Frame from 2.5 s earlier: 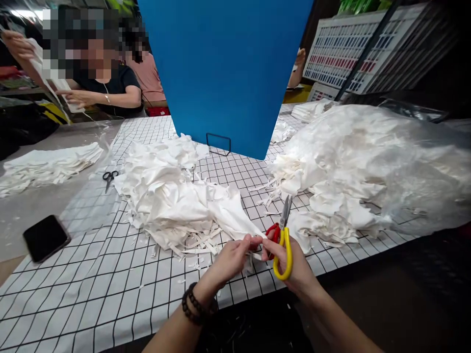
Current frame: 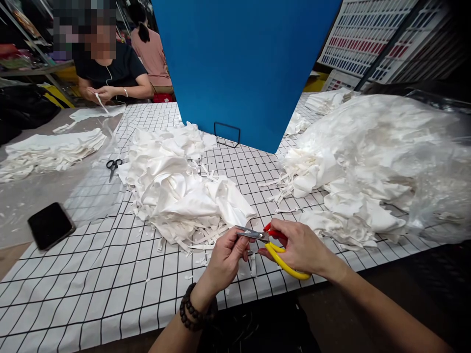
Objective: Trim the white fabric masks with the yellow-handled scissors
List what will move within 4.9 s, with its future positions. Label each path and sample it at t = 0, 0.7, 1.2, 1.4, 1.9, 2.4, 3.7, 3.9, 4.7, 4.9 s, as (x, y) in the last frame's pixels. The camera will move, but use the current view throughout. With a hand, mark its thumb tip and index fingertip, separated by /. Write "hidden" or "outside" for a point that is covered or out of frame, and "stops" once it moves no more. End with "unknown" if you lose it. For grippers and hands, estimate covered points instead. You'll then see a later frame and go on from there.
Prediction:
yellow and red handled scissors: (272, 244) (306, 210) (312, 168) (256, 221) (292, 196) (303, 182) (272, 227) (265, 232) (279, 241) (279, 242)
white fabric mask: (228, 206) (218, 190) (193, 187) (193, 187) (193, 187) hidden hidden hidden hidden hidden
white fabric mask: hidden hidden (316, 178) (292, 191) (258, 229) (252, 208) (251, 206) (250, 203) (249, 206) (249, 207)
left hand: (248, 236)/(253, 242) (200, 178)/(204, 183) (224, 173)/(218, 172) (265, 191)/(265, 210) (245, 221)/(244, 220) (234, 182)/(236, 183) (260, 234)/(261, 238) unknown
right hand: (265, 249)/(278, 241) (295, 211)/(303, 210) (310, 178)/(311, 170) (268, 221)/(265, 214) (288, 204)/(289, 195) (289, 186)/(296, 183) (261, 230)/(268, 222) (254, 228)/(261, 223) (272, 250)/(280, 237) (272, 251)/(281, 239)

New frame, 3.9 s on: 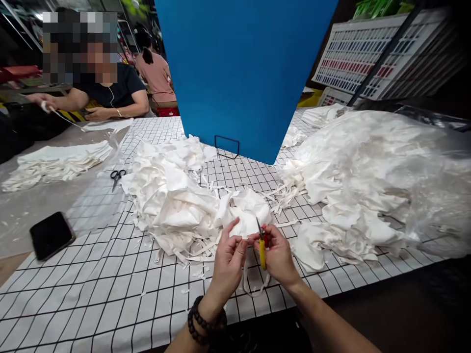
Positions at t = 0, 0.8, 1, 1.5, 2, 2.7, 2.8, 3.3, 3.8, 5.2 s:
yellow and red handled scissors: (262, 243) (276, 253) (277, 254) (277, 255) (251, 206) (276, 253) (275, 266) (257, 236) (258, 239) (268, 256)
white fabric mask: (248, 214) (247, 217) (246, 218) (246, 217) (241, 225) (224, 232) (223, 235) (219, 233) stops
right hand: (252, 239)/(259, 234) (269, 263)/(278, 248) (269, 263)/(278, 251) (270, 261)/(285, 256) (254, 209)/(255, 202) (275, 254)/(280, 252) (275, 268)/(282, 265) (243, 243)/(251, 233) (243, 240)/(252, 233) (263, 261)/(277, 255)

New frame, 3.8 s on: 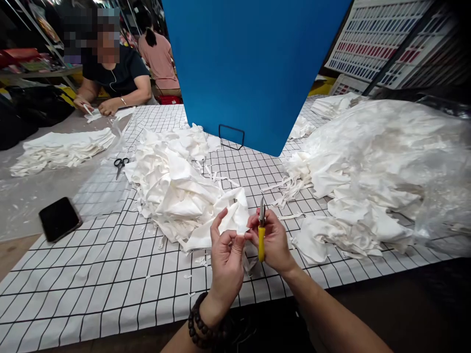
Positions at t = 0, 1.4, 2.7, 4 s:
yellow and red handled scissors: (262, 229) (271, 247) (275, 226) (274, 234)
white fabric mask: (224, 221) (222, 221) (216, 212) (219, 217)
left hand: (242, 233)/(251, 238) (246, 236)/(251, 246) (252, 209)/(255, 219) (251, 220)/(259, 230)
right hand: (246, 230)/(255, 223) (265, 252)/(280, 246) (264, 229)/(274, 222) (265, 234)/(277, 234)

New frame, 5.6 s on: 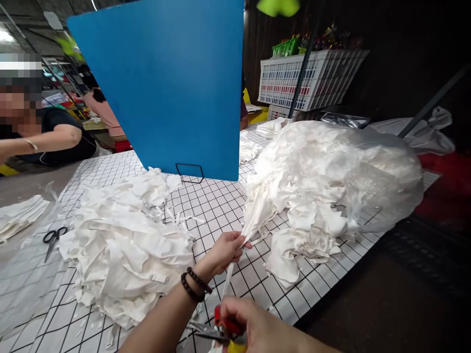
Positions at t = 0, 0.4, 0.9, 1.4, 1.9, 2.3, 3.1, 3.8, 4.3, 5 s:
yellow and red handled scissors: (228, 336) (256, 234) (239, 231) (240, 233) (237, 257) (256, 289) (252, 301) (255, 303) (252, 305) (235, 270)
white fabric mask: (255, 214) (256, 245) (225, 263) (223, 267) (214, 276) (212, 276) (214, 279) (215, 278) (214, 278) (184, 292)
left hand: (248, 235)/(250, 244) (254, 277)/(259, 293) (226, 281)/(235, 294) (225, 286)/(235, 292) (212, 296)/(221, 299) (214, 294)/(224, 294) (220, 305)/(229, 315) (221, 304)/(230, 316) (218, 304)/(229, 313) (109, 313)/(116, 317)
right hand: outside/(228, 338) (250, 239)/(262, 238) (221, 240)/(234, 233) (225, 244)/(238, 241) (221, 268)/(234, 261) (253, 308)/(257, 286) (246, 324)/(256, 301) (252, 314)/(260, 303) (245, 317)/(261, 305) (234, 281)/(235, 270)

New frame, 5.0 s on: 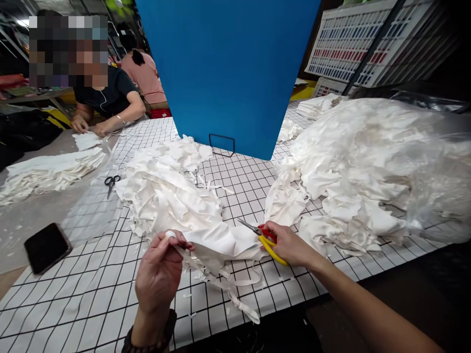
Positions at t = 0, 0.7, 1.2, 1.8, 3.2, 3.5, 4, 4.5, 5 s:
yellow and red handled scissors: (263, 237) (271, 287) (246, 265) (258, 252) (261, 272) (268, 267) (297, 216) (264, 262) (286, 295)
white fabric mask: (221, 242) (232, 248) (217, 257) (225, 250) (223, 248) (225, 248) (165, 206) (161, 215) (161, 215)
left hand: (167, 240)/(171, 244) (258, 254)/(268, 254) (233, 271)/(242, 280) (229, 261)/(237, 267) (233, 267)/(242, 276) (234, 263)/(241, 273) (119, 126)/(135, 137) (266, 210)/(268, 223) (276, 240)/(277, 239)
right hand: (262, 246)/(263, 237) (272, 283)/(269, 280) (236, 266)/(240, 254) (246, 257)/(252, 250) (253, 279)/(269, 270) (258, 278)/(271, 268) (287, 219)/(295, 216) (265, 267)/(264, 259) (276, 294)/(279, 283)

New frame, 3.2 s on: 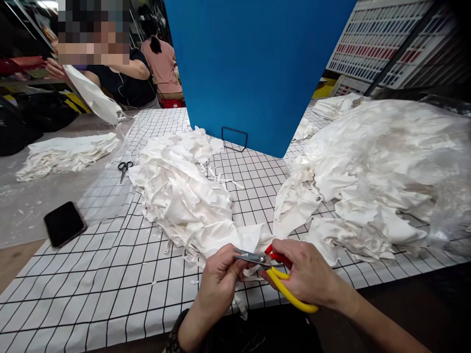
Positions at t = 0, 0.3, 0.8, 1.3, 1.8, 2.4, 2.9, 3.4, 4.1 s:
yellow and red handled scissors: (272, 267) (280, 262) (310, 216) (277, 258) (299, 291) (311, 240) (325, 260) (317, 259) (317, 262)
white fabric mask: (235, 240) (238, 240) (182, 193) (191, 196) stops
left hand: (246, 259)/(254, 269) (247, 255)/(253, 265) (145, 108)/(157, 121) (281, 207)/(281, 220) (289, 238)/(290, 236) (288, 240)/(289, 248) (288, 233)/(292, 240) (292, 245)/(296, 254) (292, 246)/(298, 256)
right hand: (264, 272)/(280, 266) (269, 272)/(282, 264) (300, 218)/(307, 216) (277, 263)/(278, 254) (288, 290)/(292, 279) (296, 234)/(303, 226) (311, 266)/(322, 254) (307, 264)/(323, 258) (311, 266)/(327, 265)

